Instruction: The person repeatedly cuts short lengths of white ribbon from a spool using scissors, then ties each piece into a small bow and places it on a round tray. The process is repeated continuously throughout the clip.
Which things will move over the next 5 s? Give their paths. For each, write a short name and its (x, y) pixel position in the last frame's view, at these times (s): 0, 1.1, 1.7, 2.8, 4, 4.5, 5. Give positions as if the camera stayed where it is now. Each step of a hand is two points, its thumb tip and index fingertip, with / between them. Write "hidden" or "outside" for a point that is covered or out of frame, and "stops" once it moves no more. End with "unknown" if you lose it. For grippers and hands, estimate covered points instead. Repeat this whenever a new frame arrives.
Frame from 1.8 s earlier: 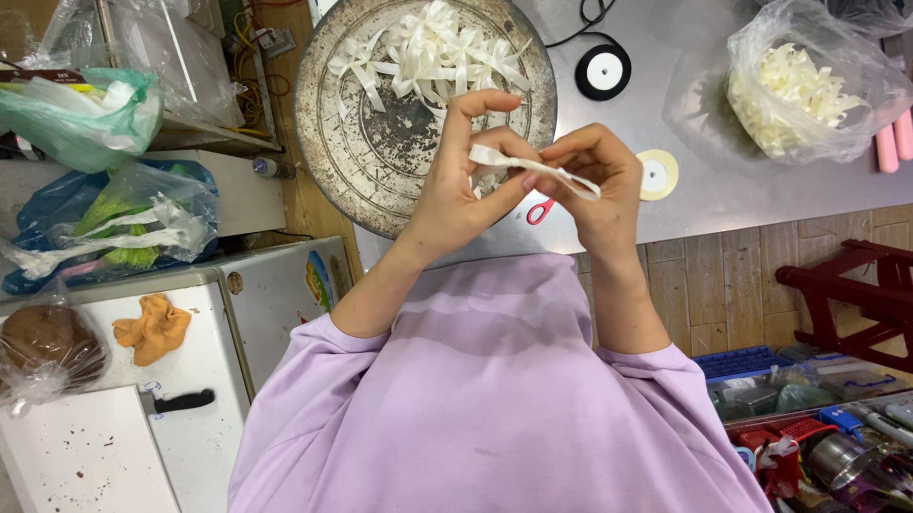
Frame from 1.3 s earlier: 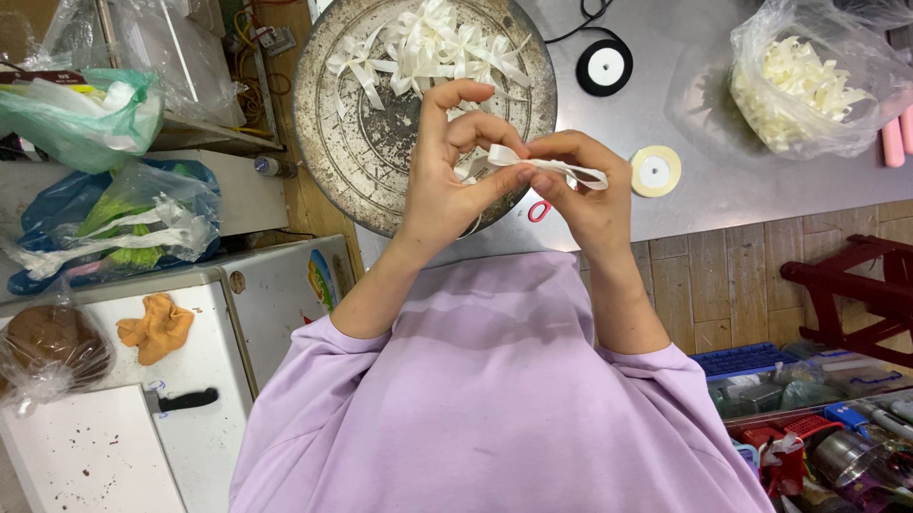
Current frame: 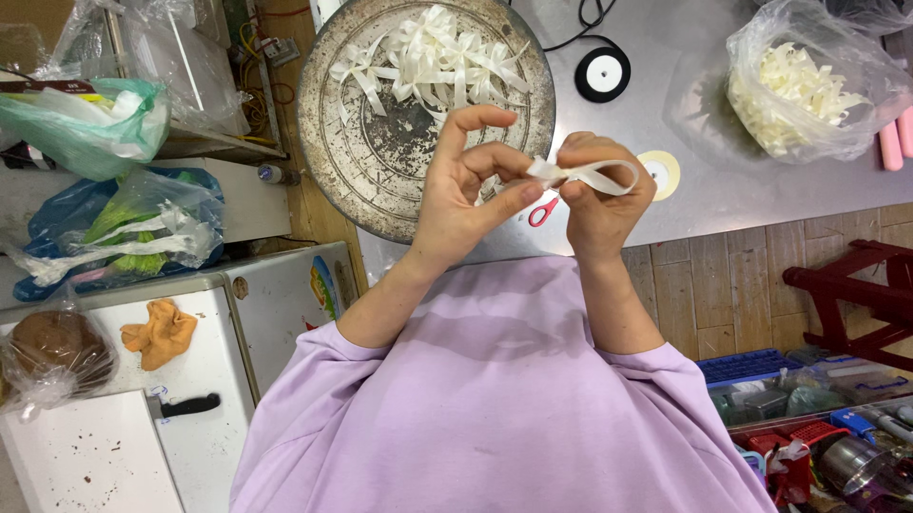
white ribbon bow: (561, 174) (542, 173) (545, 182) (562, 182) (541, 161) (539, 164) (552, 176)
left hand: (536, 190)/(507, 119) (514, 171)/(525, 142) (525, 166)/(515, 156) (524, 196)/(507, 135) (514, 148)/(492, 153) (514, 150)/(484, 130) (524, 197)/(493, 140)
right hand: (564, 188)/(566, 153) (557, 148)/(571, 131) (555, 154)/(570, 141) (597, 151)/(606, 138) (555, 144)/(581, 139) (564, 153)/(595, 174) (580, 162)/(603, 179)

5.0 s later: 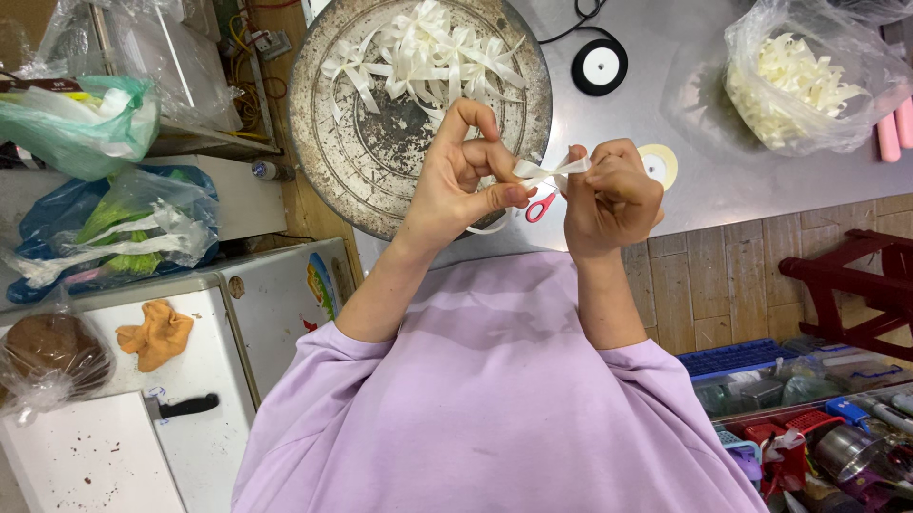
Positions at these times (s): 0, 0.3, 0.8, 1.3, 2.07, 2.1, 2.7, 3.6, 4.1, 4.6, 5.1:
white ribbon bow: (551, 172) (540, 168) (540, 166) (536, 169) (529, 170) (530, 170) (556, 144) (500, 118) (504, 101) stops
red-handled scissors: (548, 201) (548, 201) (548, 201) (548, 201) (548, 201) (548, 201) (548, 201) (554, 192) (568, 196) (572, 213) (579, 217)
left hand: (522, 194)/(491, 136) (507, 167)/(520, 126) (520, 148)/(491, 157) (515, 160)/(487, 116) (514, 174)/(500, 123) (515, 175)/(502, 125) (539, 201)/(539, 146) (502, 175)/(502, 146) (505, 189)/(504, 124) (512, 188)/(516, 127) (503, 178)/(509, 126)
right hand: (579, 158)/(602, 175) (561, 148)/(591, 143) (565, 162)/(596, 176) (546, 175)/(585, 143) (530, 190)/(536, 178) (531, 192)/(536, 180) (562, 154)/(566, 148) (538, 214)/(579, 180) (568, 216)/(581, 197) (590, 254)/(579, 202) (601, 266)/(588, 209)

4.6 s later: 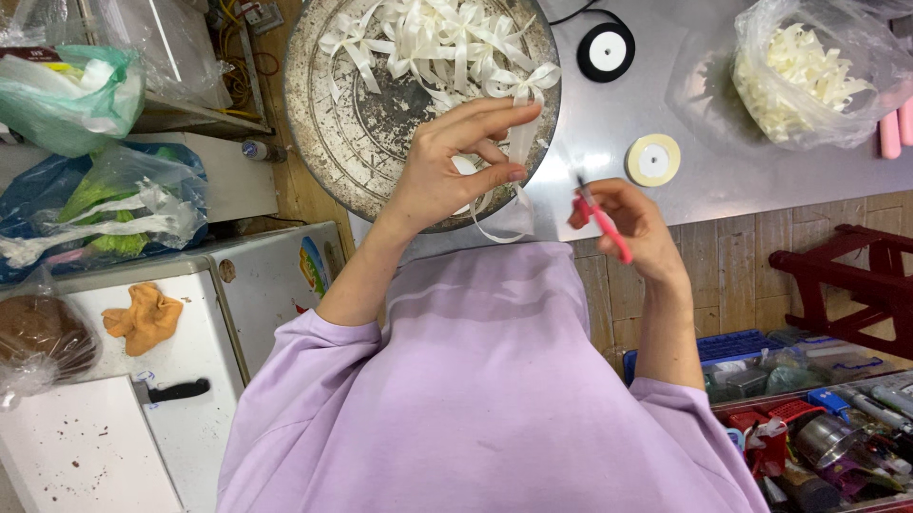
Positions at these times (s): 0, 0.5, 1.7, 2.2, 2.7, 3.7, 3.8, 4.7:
white ribbon bow: (524, 87) (524, 85) (532, 111) (543, 125) (513, 88) (502, 42) stops
white ribbon length tied into a bow: hidden hidden hidden (500, 244) (493, 248) (491, 238) (491, 239) (453, 241)
red-handled scissors: (589, 202) (598, 206) (559, 212) (552, 216) (555, 212) (566, 172) (564, 169) (561, 177)
left hand: (524, 175)/(532, 112) (516, 165)/(525, 111) (518, 186)/(531, 127) (524, 208)/(538, 144) (496, 173)/(506, 109) (483, 143)/(465, 107) (484, 143)/(463, 107) (467, 58)/(453, 60)
right hand: (597, 245)/(587, 193) (610, 258)/(597, 200) (566, 251)/(554, 206) (560, 258)/(553, 216) (562, 255)/(555, 209) (572, 184)/(585, 177) (573, 178)/(583, 172) (561, 129)/(565, 125)

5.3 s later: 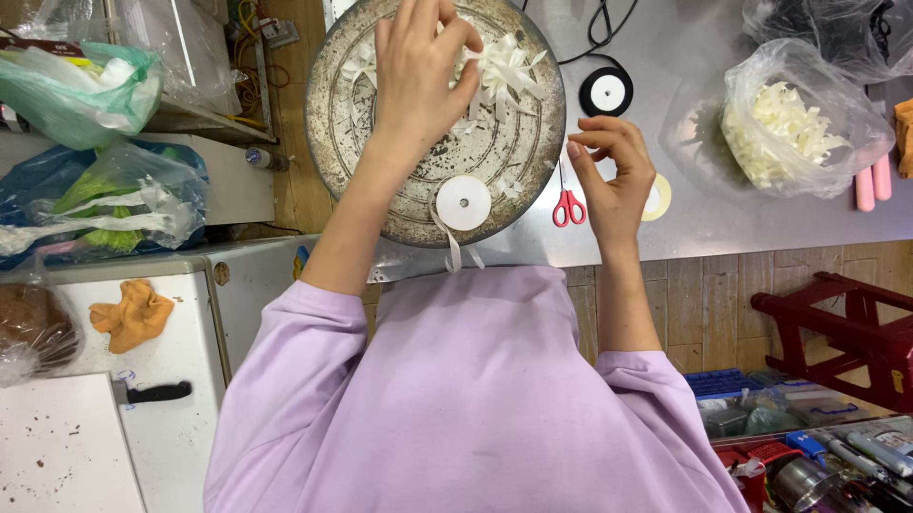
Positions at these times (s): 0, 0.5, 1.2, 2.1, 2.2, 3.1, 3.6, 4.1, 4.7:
white ribbon bow: hidden (548, 113) (552, 125) (512, 132) (486, 129) (462, 62) stops
white ribbon length tied into a bow: (456, 256) (456, 256) (456, 256) (456, 256) (456, 256) (456, 256) (448, 252) (485, 212) (568, 193)
white ribbon spool: (464, 202) (464, 202) (464, 202) (464, 202) (464, 202) (464, 202) (464, 202) (464, 202) (440, 201)
left hand: (469, 62)/(469, 50) (514, 124)/(533, 67) (539, 143)/(530, 66) (497, 145)/(483, 83) (467, 147)/(446, 87) (365, 116)/(350, 107) (429, 185)/(420, 163) (494, 196)/(486, 184) (404, 143)/(398, 164)
right hand: (572, 143)/(574, 137) (563, 126)/(562, 122) (568, 136)/(562, 130) (529, 146)/(531, 139) (533, 153)/(532, 148) (542, 199)/(542, 197) (475, 270)/(468, 251) (493, 222)/(482, 227) (750, 227)/(711, 246)

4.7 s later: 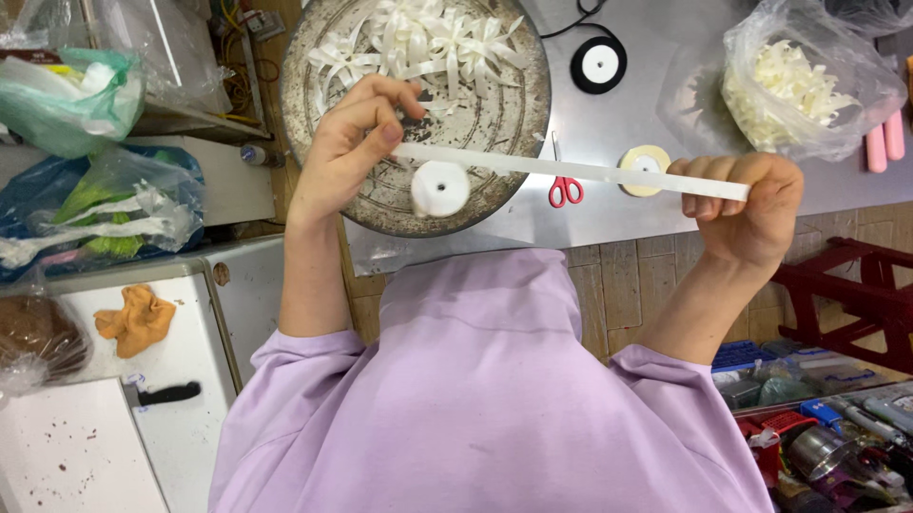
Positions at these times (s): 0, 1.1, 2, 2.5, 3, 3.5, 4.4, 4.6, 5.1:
white ribbon length tied into a bow: (571, 170) (597, 158) (555, 116) (539, 130) (534, 146) (531, 155) (546, 151) (538, 142) (525, 141)
white ribbon spool: (441, 187) (410, 174) stops
left hand: (399, 129)/(395, 151) (537, 177)/(531, 171) (527, 135)/(532, 113) (534, 149)/(534, 126) (529, 170)/(539, 139) (517, 151)/(505, 110) (530, 152)/(534, 136) (508, 129)/(504, 126) (537, 154)/(500, 79)
right hand: (764, 193)/(723, 216) (679, 153)/(653, 170) (564, 136)/(566, 113) (541, 132)/(532, 128) (537, 157)/(531, 148) (553, 145)/(536, 147) (541, 153)/(567, 148) (562, 154)/(576, 145) (573, 147)/(590, 140)

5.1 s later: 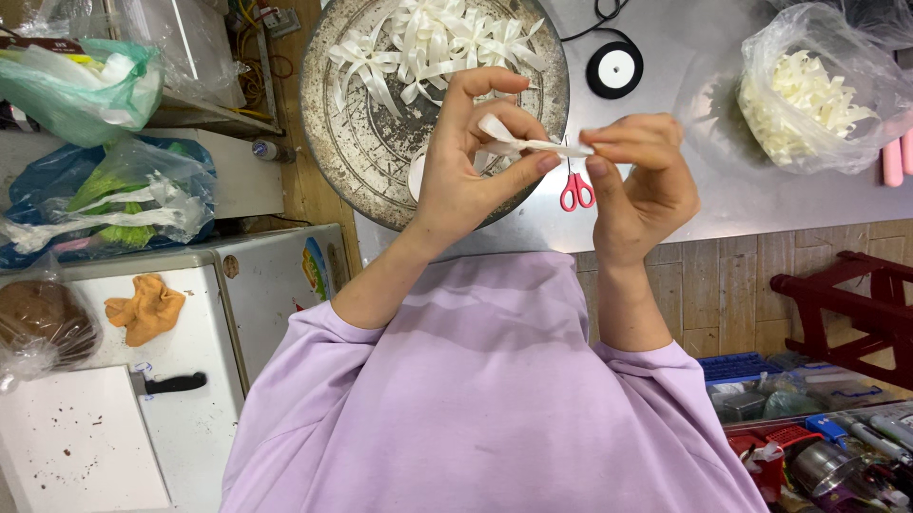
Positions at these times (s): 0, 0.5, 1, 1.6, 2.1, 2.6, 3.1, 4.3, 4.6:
white ribbon length tied into a bow: (539, 145) (551, 160) (546, 165) (554, 168) (582, 163) (557, 174) (550, 185) (573, 172) (578, 168)
left hand: (553, 160)/(518, 83) (545, 175)/(523, 111) (532, 159)/(502, 105) (537, 186)/(505, 121) (533, 170)/(545, 115) (536, 172)/(551, 153) (530, 159)/(541, 152) (540, 162)/(532, 120) (548, 173)/(510, 124)
right hand: (590, 153)/(607, 147) (546, 168)/(549, 142) (553, 175)/(550, 163) (551, 172)/(562, 165) (582, 174)/(590, 156) (547, 182)/(575, 171) (581, 183)/(592, 183) (621, 143)/(639, 139) (625, 139)/(645, 134)

